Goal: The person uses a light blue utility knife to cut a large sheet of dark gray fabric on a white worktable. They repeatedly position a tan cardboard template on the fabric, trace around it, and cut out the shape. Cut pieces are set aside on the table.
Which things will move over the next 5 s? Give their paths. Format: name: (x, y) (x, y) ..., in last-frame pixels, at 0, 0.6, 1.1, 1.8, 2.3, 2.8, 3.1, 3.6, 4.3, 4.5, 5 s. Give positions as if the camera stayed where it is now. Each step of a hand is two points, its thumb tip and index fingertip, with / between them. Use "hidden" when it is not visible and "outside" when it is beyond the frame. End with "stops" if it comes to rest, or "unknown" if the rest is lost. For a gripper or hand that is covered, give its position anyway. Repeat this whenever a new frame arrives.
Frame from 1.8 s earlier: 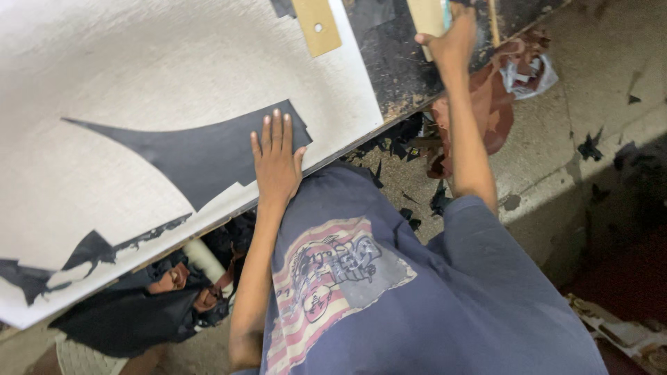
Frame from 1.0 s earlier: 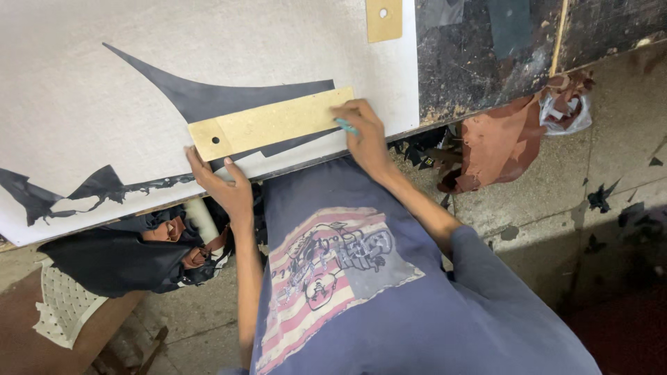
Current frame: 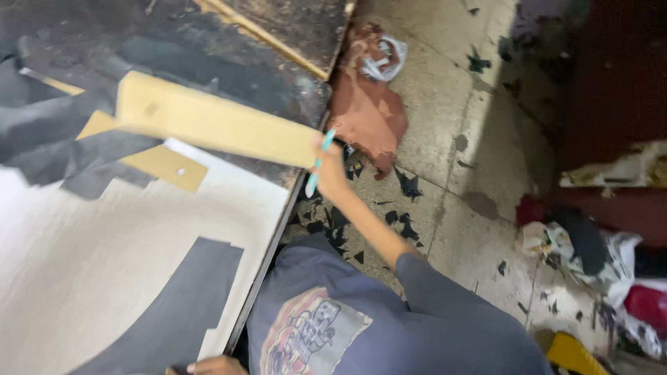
light blue utility knife: (320, 162) (193, 109) (118, 145) (116, 107) (135, 103) (163, 97) (172, 203) (176, 262) (87, 271) (62, 272) (100, 256)
long tan cardboard template: (219, 121) (273, 52) stops
large pointed dark gray fabric sheet: (182, 312) (209, 300) (209, 313) (208, 313) (189, 330) stops
dark gray fabric strips: (83, 156) (83, 156) (83, 156) (83, 156) (119, 193) (97, 266) outside (140, 361) (133, 330) (127, 341) outside
dark gray cut fabric pieces: (47, 130) (47, 130) (25, 153) (36, 152) (58, 129) (86, 165) (120, 256) (127, 309) (125, 308) (133, 293) (69, 362)
left hand: (186, 355)/(168, 356) (207, 344)/(195, 346) (199, 357)/(194, 360) (196, 358)/(191, 361) (144, 200)/(92, 212) (115, 282)/(108, 295) outside (125, 359)/(93, 371) (84, 360)/(84, 356) outside outside
right hand: (318, 143)/(308, 146) (181, 114)/(173, 90) (138, 175)/(105, 132) (108, 130)/(120, 90) (119, 112)/(129, 95) (132, 128)/(118, 99) (165, 215)/(155, 192) (173, 276)/(160, 264) (87, 292)/(81, 267) (73, 288)/(65, 265) outside

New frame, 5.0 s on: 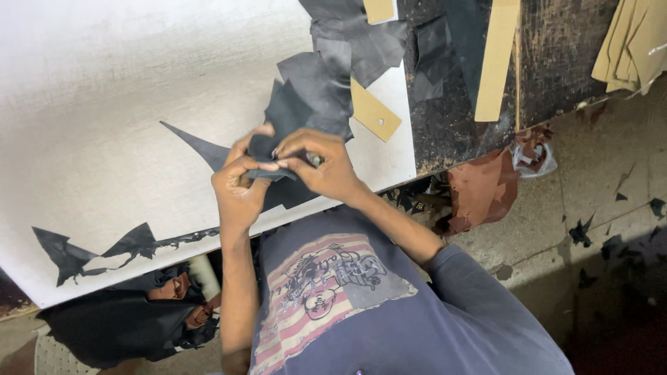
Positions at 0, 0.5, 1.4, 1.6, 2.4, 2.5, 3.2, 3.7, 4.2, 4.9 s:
light blue utility knife: (315, 73) (341, 85) (363, 106) (359, 101) (377, 132) (385, 128) (367, 110) outside outside (486, 59)
dark gray fabric strips: (269, 165) (285, 190) (240, 116) (230, 80) (230, 80) (230, 80) (230, 80) (230, 80) (230, 66) (250, 83)
dark gray cut fabric pieces: (311, 96) (327, 102) (342, 102) (340, 91) (340, 138) (336, 141) (321, 137) (277, 129) hidden hidden
dark gray fabric rectangles: (360, 36) (360, 36) (360, 36) (360, 36) (360, 36) (360, 36) (360, 36) (337, 16) (331, 7) (359, 13)
creased dark gray fabric piece: (430, 57) (430, 57) (430, 57) (430, 57) (430, 57) (430, 57) (430, 57) (430, 57) (430, 57) (447, 39)
left hand: (278, 167)/(274, 164) (293, 198)/(282, 181) (235, 91)/(212, 74) (284, 114)/(276, 101) (320, 135)/(327, 137) (319, 136)/(323, 137) (322, 144)/(318, 140) (285, 125)/(251, 96) (226, 62)/(191, 55) (261, 84)/(252, 71)
right hand: (283, 157)/(288, 150) (329, 93)/(342, 83) (346, 114)/(365, 106) (342, 113)/(359, 107) (355, 126)/(354, 130) (359, 124)/(358, 126) (343, 112)/(344, 103) outside outside (449, 38)/(455, 32)

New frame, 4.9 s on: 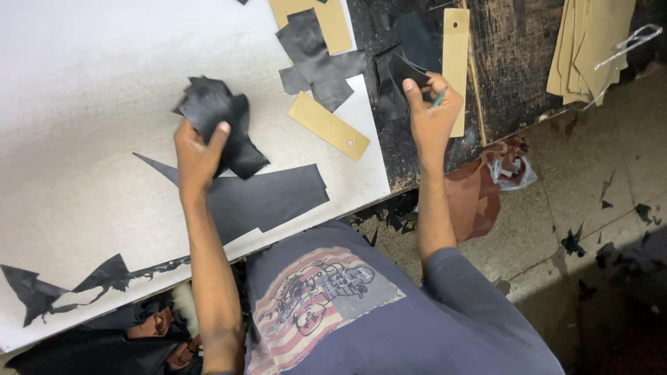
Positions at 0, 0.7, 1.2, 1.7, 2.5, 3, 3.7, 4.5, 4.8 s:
light blue utility knife: (439, 98) (338, 59) (373, 71) (344, 165) (384, 202) (352, 231) (367, 155) (346, 194) (318, 206)
short tan cardboard template: (328, 126) (328, 126) (328, 126) (328, 126) (328, 126) (328, 126) (332, 141) (297, 201) (276, 215)
large pointed dark gray fabric sheet: (253, 203) (253, 203) (253, 203) (253, 203) (253, 203) (253, 203) (239, 232) (215, 252) (205, 243)
dark gray fabric strips: (221, 123) (265, 204) (257, 197) (274, 171) (302, 160) hidden hidden hidden hidden
dark gray fabric rectangles: (316, 60) (313, 66) (329, 63) (306, 153) hidden hidden hidden hidden hidden
creased dark gray fabric piece: (402, 79) (419, 106) stops
left hand: (226, 129)/(217, 117) (274, 218)/(266, 205) (261, 210)/(249, 193) (282, 188)/(242, 148) (317, 165)/(291, 126) (240, 64)/(208, 39) (317, 228)/(306, 200) (232, 257)/(216, 244) (235, 256)/(223, 245)
right hand: (403, 80)/(408, 74) (315, 82)/(334, 58) (334, 71)/(347, 65) (315, 175)/(311, 149) (365, 183)/(354, 181) (341, 221)/(332, 227) (350, 175)/(365, 157) (329, 196)/(330, 184) (306, 210)/(307, 198)

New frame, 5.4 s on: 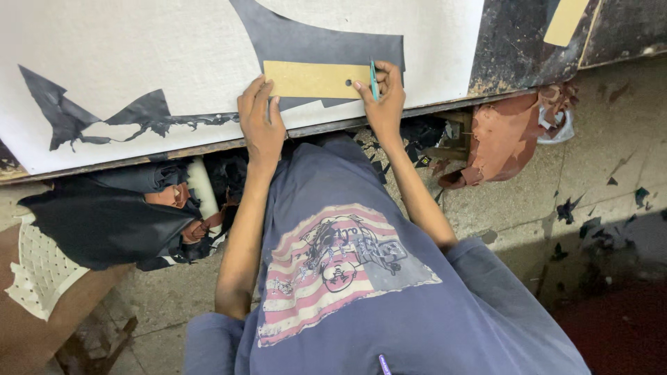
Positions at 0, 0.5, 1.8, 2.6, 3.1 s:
light blue utility knife: (373, 81) (379, 91) (327, 64) (360, 96) (346, 131)
short tan cardboard template: (317, 80) (328, 68) (320, 70) (320, 88) (308, 92)
left hand: (277, 102)/(272, 85) (271, 98)/(275, 87) (328, 129)/(306, 93) (316, 142)/(329, 92) (293, 119)/(323, 91)
right hand: (360, 86)/(374, 68) (367, 90)/(375, 75) (274, 78)/(260, 53) (362, 99)/(363, 88) (345, 137)/(346, 127)

